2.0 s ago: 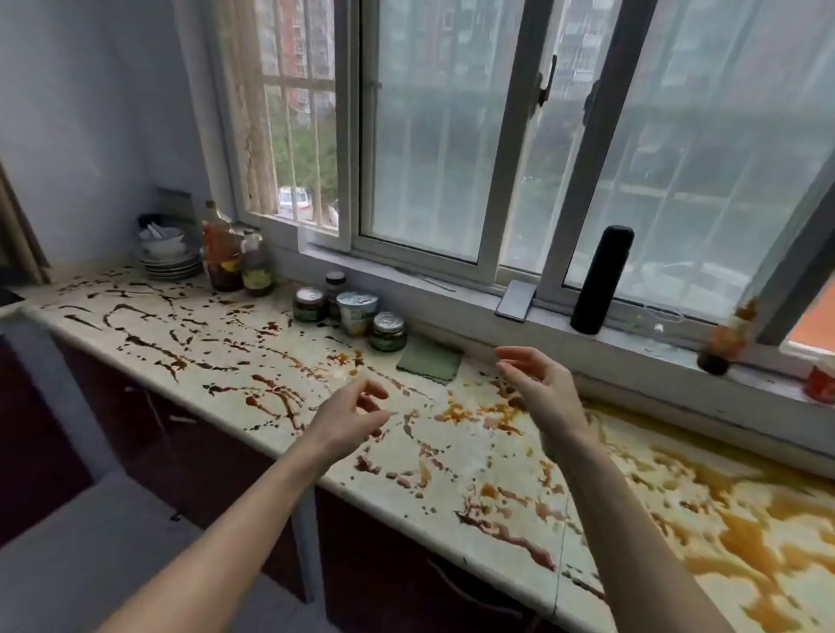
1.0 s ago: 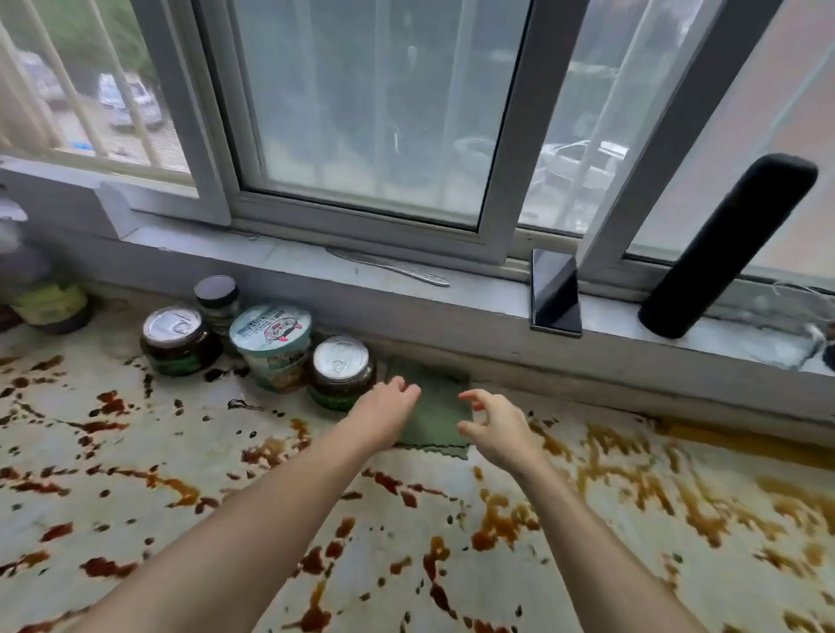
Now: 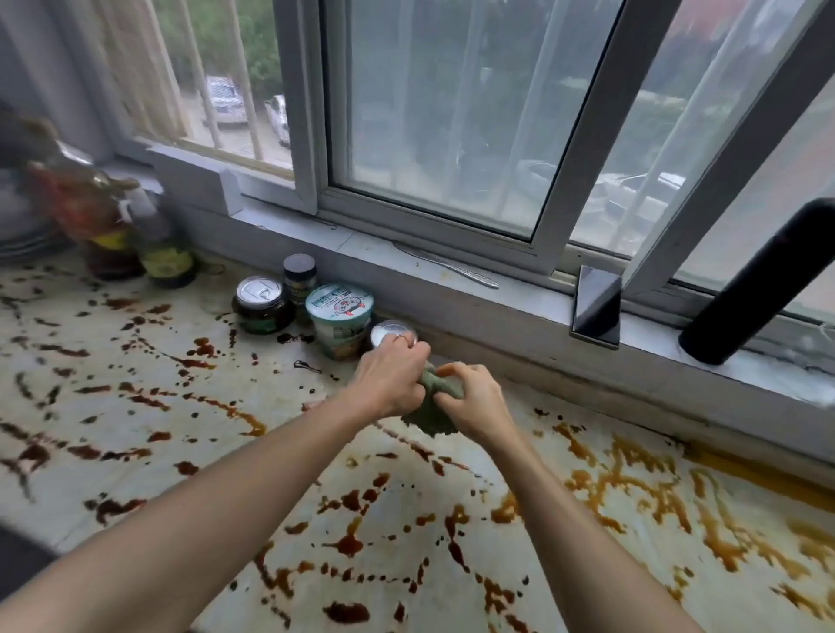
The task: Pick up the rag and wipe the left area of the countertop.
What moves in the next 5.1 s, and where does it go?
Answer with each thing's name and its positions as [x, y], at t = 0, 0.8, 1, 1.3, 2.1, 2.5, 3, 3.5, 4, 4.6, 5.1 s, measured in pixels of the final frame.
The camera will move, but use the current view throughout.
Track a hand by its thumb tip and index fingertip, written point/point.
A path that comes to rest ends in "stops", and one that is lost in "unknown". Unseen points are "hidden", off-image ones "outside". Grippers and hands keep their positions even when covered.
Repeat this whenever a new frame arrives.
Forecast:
green rag: [433, 402] outside outside outside outside outside outside outside outside outside outside
left hand: [416, 379]/[420, 363] outside outside outside outside outside outside outside outside outside outside
right hand: [435, 390]/[436, 371] outside outside outside outside outside outside outside outside outside outside

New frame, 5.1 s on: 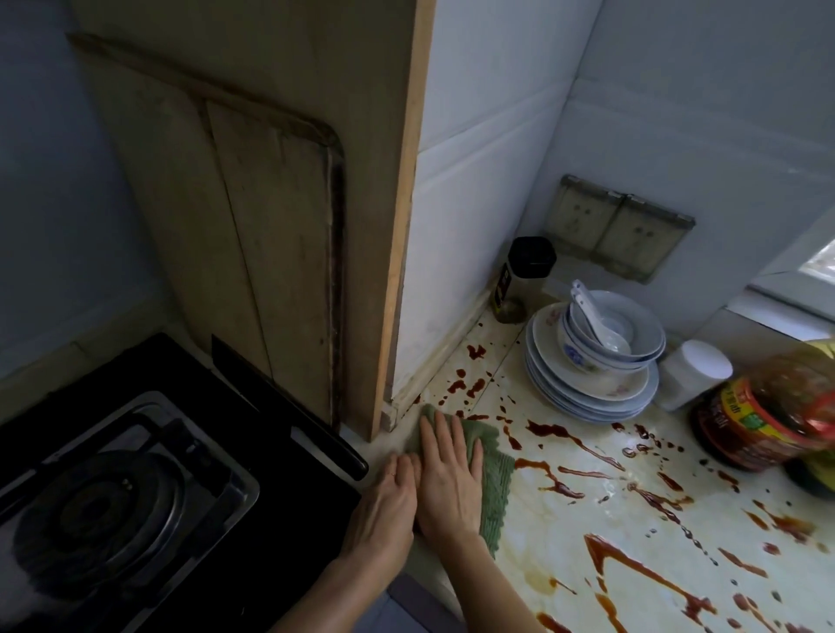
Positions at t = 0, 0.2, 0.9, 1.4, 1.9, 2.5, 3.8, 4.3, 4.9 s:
green rag: [470, 476] [476, 481] [463, 446] [459, 444] [488, 463] [500, 457] [500, 404] [489, 376] [495, 374]
left hand: [400, 492]/[410, 438] [395, 474]/[405, 433] [406, 468]/[402, 420] [404, 461]/[401, 414] [406, 462]/[414, 415] [420, 446]/[427, 414] [439, 399]/[449, 368] [433, 395]/[440, 385] [429, 398]/[441, 386]
right hand: [414, 449]/[430, 410] [436, 463]/[458, 419] [416, 429]/[423, 395] [409, 432]/[422, 394] [455, 431]/[472, 398] [465, 433]/[473, 399] [483, 388]/[486, 347] [469, 349]/[477, 323] [496, 352]/[520, 322]

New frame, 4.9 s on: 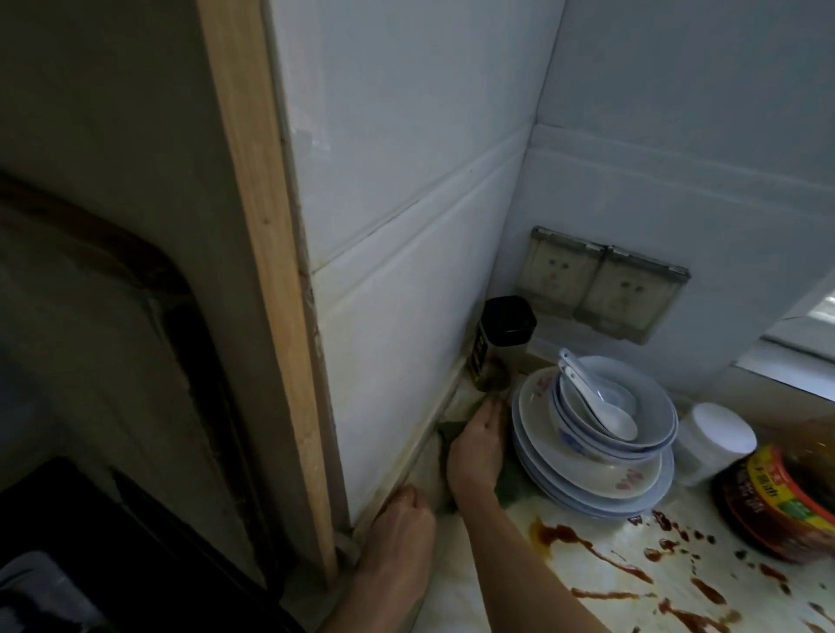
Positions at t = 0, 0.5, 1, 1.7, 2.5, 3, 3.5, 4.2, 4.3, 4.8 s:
green rag: [479, 459] [474, 457] [503, 575] [486, 617] outside outside outside outside outside outside
left hand: [400, 514]/[414, 490] [400, 515]/[413, 497] [403, 519]/[420, 496] [413, 536]/[419, 505] [398, 533]/[420, 497] [429, 575]/[462, 519] [433, 586]/[460, 520] [464, 605]/[494, 534] stops
right hand: [478, 431]/[502, 392] [470, 423]/[495, 389] [466, 548]/[454, 499] [446, 582]/[438, 540] outside/[500, 599] outside/[506, 609] outside outside outside outside

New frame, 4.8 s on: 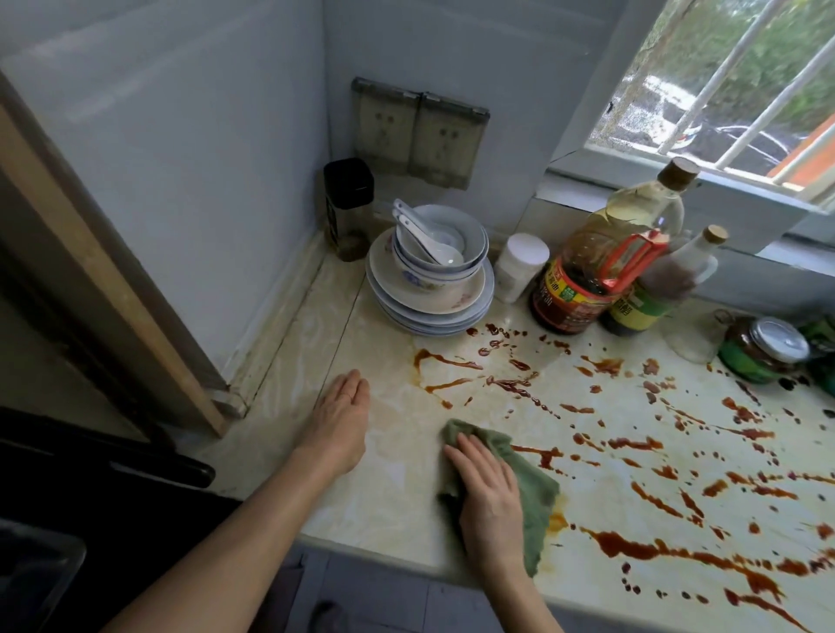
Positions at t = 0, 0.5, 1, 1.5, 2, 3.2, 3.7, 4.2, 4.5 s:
green rag: [501, 493] [466, 444] [429, 406] [445, 413] [468, 439] [533, 501] [545, 524] [576, 515] [539, 509]
left hand: [338, 416]/[360, 364] [335, 416]/[359, 362] [338, 415]/[362, 359] [337, 413]/[360, 357] [338, 416]/[360, 360] [334, 420]/[360, 367] [335, 418]/[359, 368] [350, 416]/[360, 371] [374, 417]/[398, 377]
right hand: [459, 488]/[448, 450] [443, 420]/[440, 383] [397, 365]/[400, 337] [412, 382]/[413, 345] [444, 410]/[442, 369] [494, 478]/[494, 435] [502, 511]/[501, 467] [530, 498]/[516, 454] [497, 494]/[491, 450]

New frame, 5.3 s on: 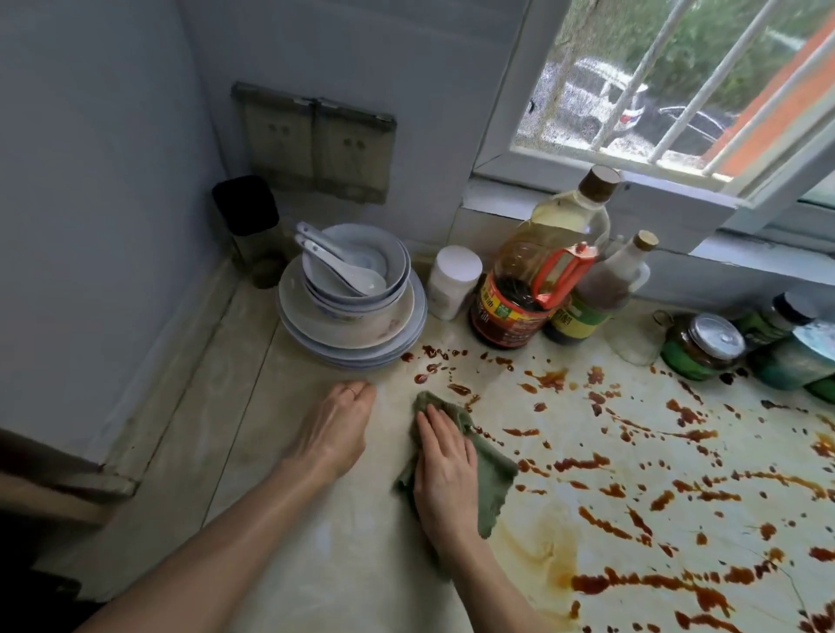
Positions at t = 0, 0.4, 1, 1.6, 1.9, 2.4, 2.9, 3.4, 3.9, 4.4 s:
green rag: [459, 472] [430, 415] [438, 403] [459, 402] [483, 417] [503, 444] [500, 461] [479, 466] [482, 483] [500, 510]
left hand: [351, 408]/[375, 387] [360, 402]/[374, 370] [358, 396]/[375, 373] [357, 400]/[375, 362] [357, 403]/[374, 362] [355, 406]/[370, 362] [353, 409]/[369, 365] [351, 415]/[368, 369] [350, 417]/[367, 367] [363, 426]/[373, 371]
right hand: [423, 448]/[422, 411] [394, 392]/[399, 355] [395, 376]/[405, 337] [415, 364]/[423, 331] [462, 381]/[471, 344] [481, 408]/[474, 376] [462, 433]/[472, 398] [449, 447]/[454, 412] [459, 476]/[446, 435] [471, 503]/[458, 460]

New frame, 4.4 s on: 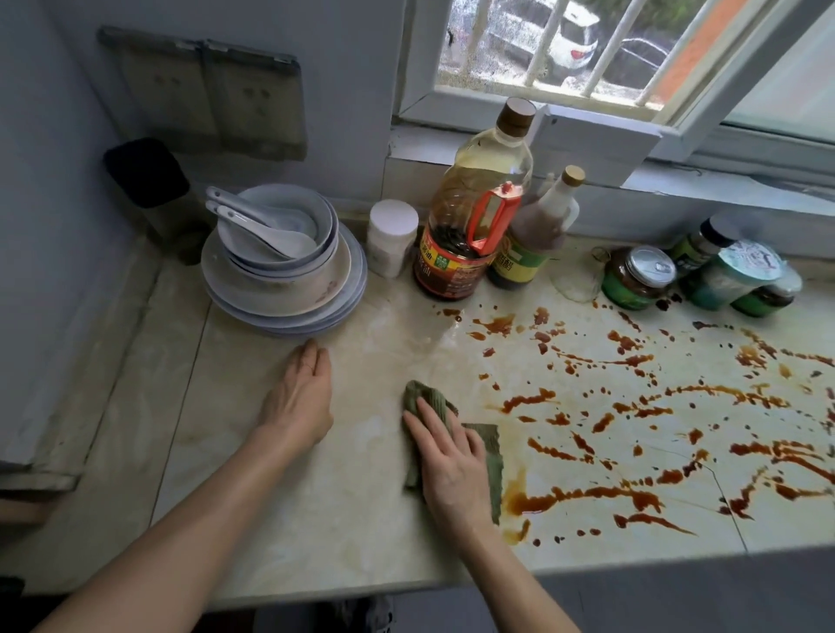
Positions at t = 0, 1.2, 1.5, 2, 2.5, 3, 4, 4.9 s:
green rag: [454, 454] [503, 498] [492, 517] [529, 521] [544, 517] [547, 500] [529, 449] [501, 398]
left hand: [313, 394]/[319, 339] [374, 430]/[394, 373] [372, 435]/[392, 375] [374, 436]/[392, 375] [374, 436]/[391, 375] [374, 439]/[390, 376] [375, 426]/[395, 371] [398, 369]/[416, 325]
right hand: [427, 452]/[411, 414] [467, 486]/[450, 452] [450, 522]/[436, 486] [487, 533]/[470, 495] [508, 520]/[482, 485] [510, 497]/[486, 459] [498, 434]/[490, 394] [478, 376]/[474, 347]

